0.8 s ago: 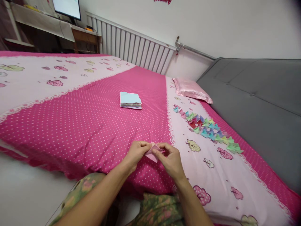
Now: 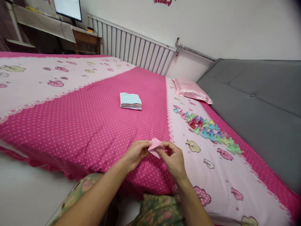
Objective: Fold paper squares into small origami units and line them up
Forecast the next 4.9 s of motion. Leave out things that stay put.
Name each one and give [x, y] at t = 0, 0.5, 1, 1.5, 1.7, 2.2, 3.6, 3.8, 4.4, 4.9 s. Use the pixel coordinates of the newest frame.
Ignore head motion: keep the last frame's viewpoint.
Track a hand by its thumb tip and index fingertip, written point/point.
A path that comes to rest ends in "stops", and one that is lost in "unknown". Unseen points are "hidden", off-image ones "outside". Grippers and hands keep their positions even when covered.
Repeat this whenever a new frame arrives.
pink folded origami paper: [155, 147] [157, 147] [157, 148] [158, 150] [159, 151] [158, 151] [158, 153] [158, 152] [156, 148] [156, 140]
left hand: [152, 142]/[155, 144] [154, 142]/[157, 144] [155, 142]/[158, 149] [157, 145]/[159, 151] [160, 150]/[161, 150] [159, 146]/[160, 147] [160, 151]/[158, 149] [158, 147]/[156, 147] [159, 148]/[155, 142] [156, 145]/[153, 145]

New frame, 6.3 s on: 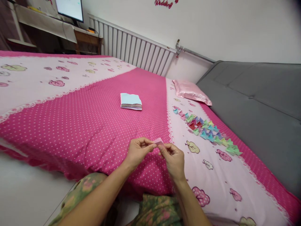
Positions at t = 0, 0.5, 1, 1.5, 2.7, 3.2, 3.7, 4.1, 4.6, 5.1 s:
left hand: [158, 146]/[154, 146] [157, 146]/[155, 142] [156, 145]/[157, 141] [156, 144]/[156, 136] [155, 142]/[154, 145] stops
right hand: [159, 146]/[159, 148] [160, 146]/[163, 148] [161, 145]/[163, 146] [160, 145]/[164, 143] [154, 150]/[156, 147] [158, 146]/[161, 143] [155, 149]/[156, 147] [154, 149]/[155, 150] [160, 145]/[158, 145] [160, 145]/[158, 144]

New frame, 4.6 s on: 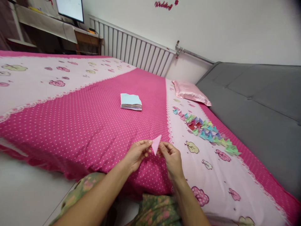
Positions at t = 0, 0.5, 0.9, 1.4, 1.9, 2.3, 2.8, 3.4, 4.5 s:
pink folded origami paper: [156, 144] [157, 145] [159, 151] [160, 149] [155, 146] [154, 146] [157, 148] [158, 145] [157, 149]
left hand: [153, 143]/[153, 144] [154, 143]/[153, 144] [157, 145]/[156, 149] [164, 154]/[166, 146] [155, 148]/[159, 140] [160, 149]/[157, 137] [161, 151]/[160, 150] [162, 151]/[156, 154] [161, 155]/[158, 159]

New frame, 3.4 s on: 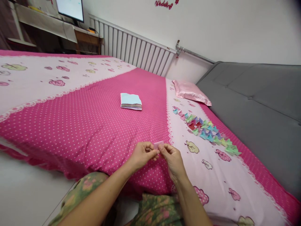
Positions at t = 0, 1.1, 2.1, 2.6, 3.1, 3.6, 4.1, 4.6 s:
right hand: [161, 146]/[158, 146] [161, 147]/[160, 149] [168, 141]/[162, 139] [162, 145]/[160, 147] [164, 144]/[163, 146] [162, 145]/[160, 148] stops

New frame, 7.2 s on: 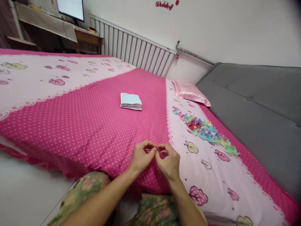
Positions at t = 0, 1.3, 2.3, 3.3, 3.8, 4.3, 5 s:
left hand: [156, 149]/[157, 148] [158, 148]/[157, 148] [155, 149]/[156, 148] [150, 142]/[150, 141] [152, 145]/[152, 143] [154, 149]/[153, 149] [155, 146]/[153, 147]
right hand: [157, 150]/[156, 148] [158, 150]/[157, 149] [157, 149]/[156, 148] [166, 147]/[167, 147] [162, 150]/[163, 149] [157, 154]/[157, 150] [159, 150]/[158, 142]

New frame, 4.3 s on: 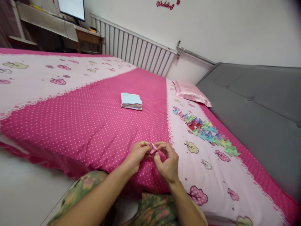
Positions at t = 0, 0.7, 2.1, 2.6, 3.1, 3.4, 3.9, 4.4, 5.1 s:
pink folded origami paper: [153, 149] [156, 148] [158, 145] [157, 145] [153, 145] stops
left hand: [155, 148]/[153, 148] [156, 146]/[153, 147] [163, 152]/[159, 139] [158, 147]/[158, 139] [154, 150]/[156, 139] [152, 151]/[154, 139] [151, 151]/[153, 140] [150, 150]/[152, 141] [151, 148]/[152, 141]
right hand: [157, 154]/[157, 150] [159, 149]/[159, 142] [160, 146]/[160, 144] [158, 148]/[159, 141] [160, 149]/[157, 145] [158, 151]/[154, 147] [155, 152]/[152, 149] [155, 152]/[152, 149] [155, 152]/[154, 147]

